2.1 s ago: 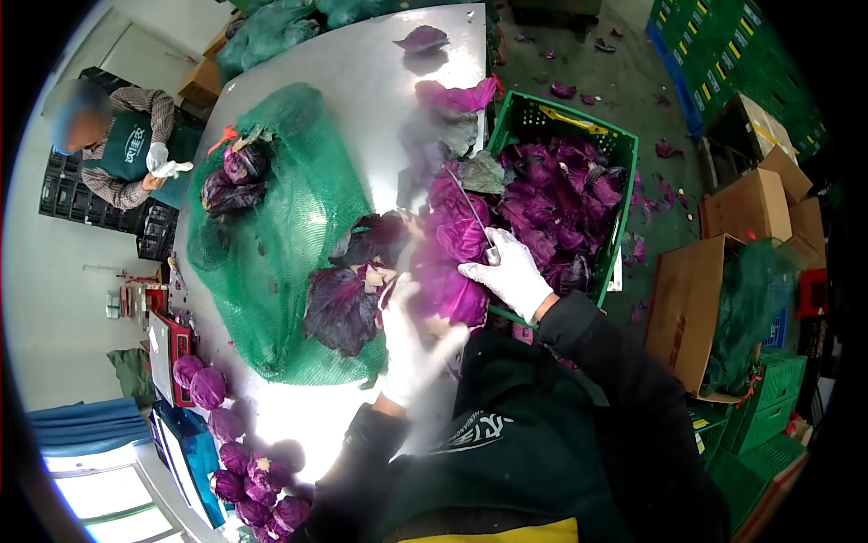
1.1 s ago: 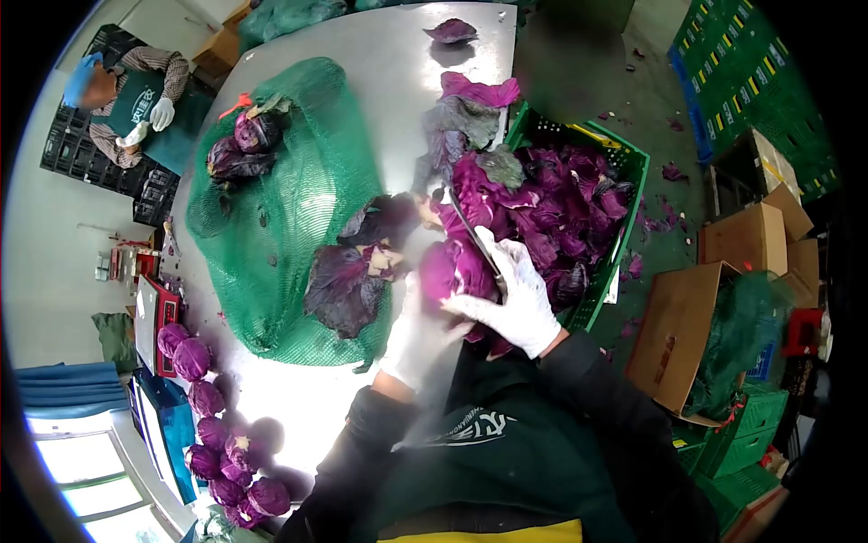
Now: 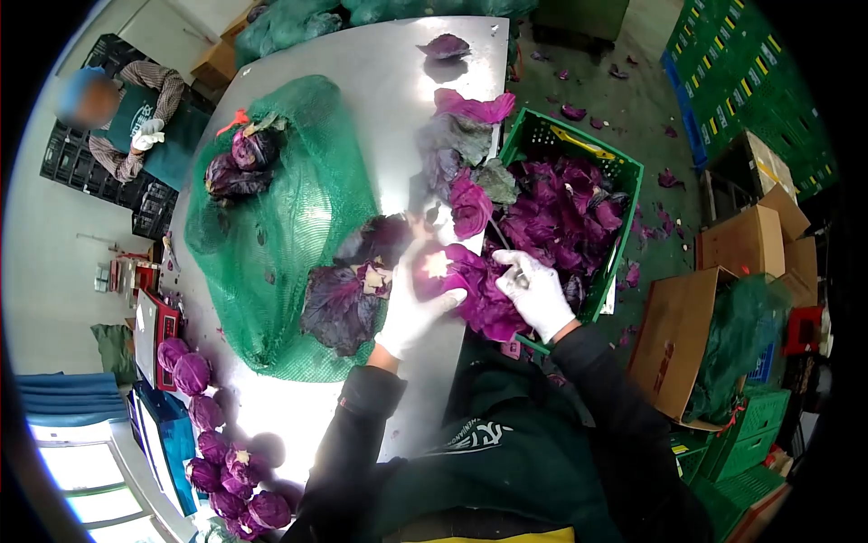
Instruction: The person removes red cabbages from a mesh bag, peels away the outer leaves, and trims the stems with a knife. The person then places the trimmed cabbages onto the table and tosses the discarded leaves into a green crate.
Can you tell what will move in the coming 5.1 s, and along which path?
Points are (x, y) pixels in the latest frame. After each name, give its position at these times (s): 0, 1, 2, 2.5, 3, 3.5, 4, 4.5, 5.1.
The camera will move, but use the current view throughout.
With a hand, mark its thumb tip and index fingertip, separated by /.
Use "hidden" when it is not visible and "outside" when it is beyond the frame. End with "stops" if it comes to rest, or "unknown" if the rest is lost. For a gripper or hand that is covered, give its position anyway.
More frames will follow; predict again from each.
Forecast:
red cabbage head: (442, 276) (446, 303) (450, 309) (441, 313) (457, 324) (447, 301) (451, 311) (432, 306) (439, 307)
curved knife with wooden handle: (506, 247) hidden hidden (485, 271) (474, 286) (464, 301) (547, 208) (518, 224) (473, 250)
left hand: (459, 297)/(426, 241) (460, 315)/(425, 266) (461, 329)/(430, 277) (429, 322)/(426, 283) (448, 336)/(444, 293) (462, 325)/(417, 270) (462, 340)/(419, 284) (432, 322)/(410, 282) (452, 355)/(419, 271)
right hand: (503, 284)/(499, 255) (494, 275)/(494, 247) (528, 240)/(529, 216) (479, 311)/(487, 289) (520, 245)/(531, 230) (481, 321)/(479, 272) (550, 226)/(550, 209) (524, 271)/(524, 264) (461, 290)/(460, 278)

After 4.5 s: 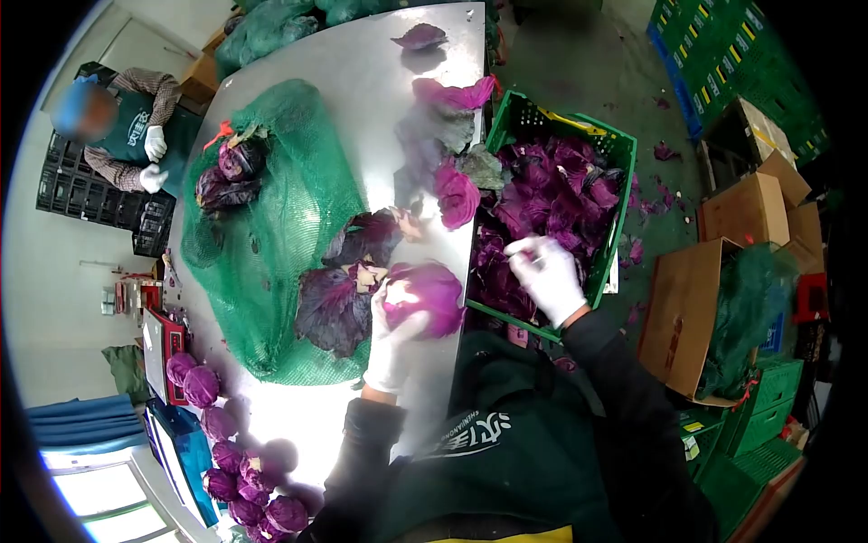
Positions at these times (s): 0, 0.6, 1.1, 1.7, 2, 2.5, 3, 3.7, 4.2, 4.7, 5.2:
red cabbage head: (423, 300) (426, 301) (409, 298) (413, 298) (420, 296) (435, 304) (425, 307) (422, 306) (437, 317) (435, 312) (427, 308)
curved knife with wooden handle: (506, 209) (458, 240) (505, 240) (443, 270) (446, 256) (494, 230) (444, 282) (456, 283) (486, 272) (527, 230) (487, 255)
left hand: (423, 316)/(400, 278) (442, 350)/(405, 267) (398, 317)/(390, 276) (424, 306)/(396, 277) (403, 299)/(388, 270) (422, 323)/(411, 266) (445, 332)/(394, 253) (417, 319)/(401, 267) (406, 311)/(440, 283) (423, 333)/(406, 270) (463, 335)/(392, 269)
right hand: (516, 257)/(516, 250) (448, 282)/(449, 270) (497, 279)/(478, 256) (437, 292)/(434, 251) (455, 275)/(450, 254) (473, 248)/(466, 249) (450, 292)/(435, 259) (456, 300)/(435, 263) (457, 307)/(449, 292) (488, 255)/(485, 246) (468, 293)/(466, 270)

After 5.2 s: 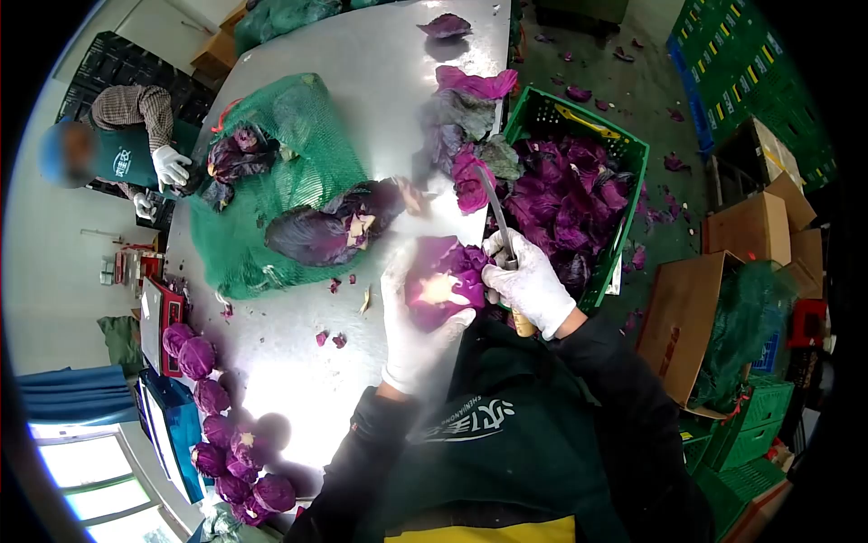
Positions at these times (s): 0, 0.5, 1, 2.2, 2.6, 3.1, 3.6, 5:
red cabbage head: (443, 282) (412, 269) (427, 286) (431, 265) (406, 251) (408, 284) (357, 298) hidden
curved knife with wooden handle: (503, 238) (557, 216) (538, 191) (532, 205) (501, 215) (451, 232) (480, 203) (422, 240)
left hand: (477, 313)/(411, 241) (411, 283)/(375, 240) (433, 326)/(398, 241) (399, 278)/(428, 241) (368, 258)/(433, 240) (368, 271)/(410, 251) (350, 315)/(382, 268) (193, 430)/(164, 431)
right hand: (482, 273)/(481, 251) (510, 238)/(508, 232) (501, 206)/(498, 210) (500, 214)/(513, 225) (509, 209)/(513, 180) (425, 257)/(429, 240) (471, 231)/(471, 225) (422, 259)/(420, 268)

